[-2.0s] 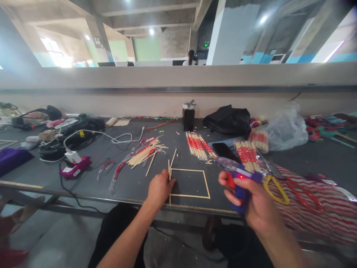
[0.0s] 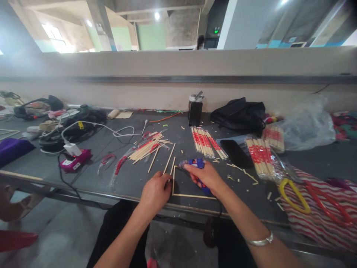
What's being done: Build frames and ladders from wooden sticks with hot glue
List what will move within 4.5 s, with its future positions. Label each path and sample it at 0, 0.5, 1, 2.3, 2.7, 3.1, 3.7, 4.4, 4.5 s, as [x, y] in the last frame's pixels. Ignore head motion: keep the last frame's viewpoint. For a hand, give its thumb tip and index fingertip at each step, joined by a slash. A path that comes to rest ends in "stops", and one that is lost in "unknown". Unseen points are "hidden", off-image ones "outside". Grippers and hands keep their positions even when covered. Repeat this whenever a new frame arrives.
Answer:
blue hot glue gun: [196, 165] [196, 165] [195, 165] [195, 167] [195, 169] [194, 171] [195, 174] [195, 178] [195, 178]
left hand: [167, 183]/[172, 179] [174, 195]/[174, 183] stops
right hand: [184, 164]/[192, 174] [183, 164]/[192, 174] [184, 164]/[191, 172] [183, 167]/[192, 175] [183, 169]/[192, 175] [183, 171]/[192, 176] [183, 175]/[193, 178] [184, 181]/[194, 187] [184, 182]/[195, 188]

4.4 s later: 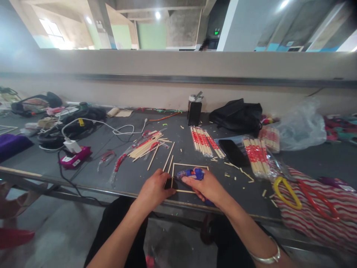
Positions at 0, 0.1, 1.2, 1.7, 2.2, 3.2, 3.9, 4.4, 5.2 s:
blue hot glue gun: [194, 175] [194, 175] [194, 180] [194, 182] [194, 182] [215, 177] [217, 173] stops
left hand: [173, 191]/[171, 182] [173, 191]/[171, 182] [169, 191]/[171, 184] [167, 190]/[170, 185] [167, 190]/[171, 185] [165, 181]/[163, 184] [168, 179]/[167, 184] stops
right hand: [183, 178]/[193, 184] [183, 179]/[193, 185] [183, 185]/[193, 188] [184, 188]/[194, 189] [184, 188]/[194, 190] [202, 175]/[208, 180] [213, 178]/[222, 169] stops

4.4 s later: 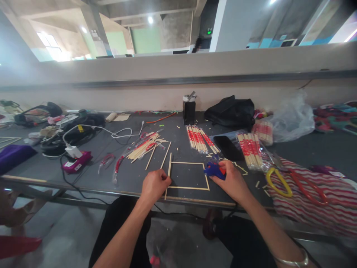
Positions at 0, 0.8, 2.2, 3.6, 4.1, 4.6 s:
left hand: [166, 178]/[166, 182] [167, 179]/[166, 183] [167, 180]/[166, 182] [167, 189]/[166, 193] [167, 189]/[166, 191] [168, 187]/[166, 190]
right hand: [211, 174]/[218, 166] [211, 174]/[218, 166] [176, 157]/[178, 161] [171, 159]/[174, 163] stops

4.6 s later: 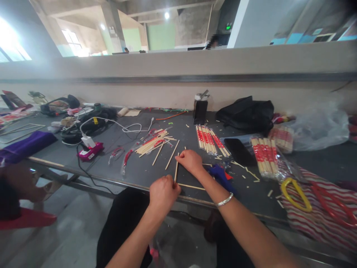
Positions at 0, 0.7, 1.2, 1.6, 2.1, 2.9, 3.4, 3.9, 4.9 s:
left hand: [173, 184]/[171, 186] [173, 187]/[172, 189] [172, 186]/[171, 189] [172, 188]/[172, 188] [173, 187]/[172, 188] [173, 187]/[172, 188] [169, 179]/[171, 182] [176, 162]/[180, 165] [178, 162]/[179, 165]
right hand: [177, 157]/[180, 161] [181, 160]/[181, 162] [182, 186]/[180, 187] [183, 186]/[180, 187] [183, 186]/[180, 188] [182, 186]/[176, 182] [183, 183]/[180, 178] [172, 190]/[178, 187] [178, 185]/[179, 186]

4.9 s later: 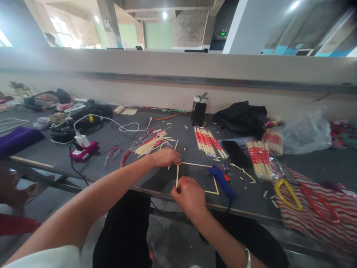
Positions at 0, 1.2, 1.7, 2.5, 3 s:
blue hot glue gun: [220, 179] [220, 179] [220, 178] [247, 187] [247, 187]
right hand: [179, 187]/[180, 187] [179, 190]/[181, 187] [223, 186]/[226, 180] [206, 190]/[200, 185] [192, 186]/[190, 188]

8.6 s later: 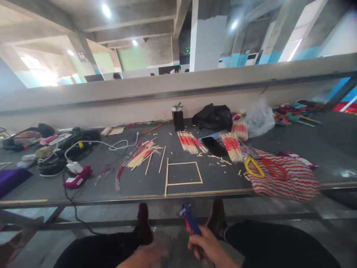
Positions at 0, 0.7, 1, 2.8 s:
blue hot glue gun: [190, 220] [196, 221] [205, 193] hidden
right hand: [190, 238]/[189, 236] [194, 240]/[191, 220] [198, 201]/[190, 202] unknown

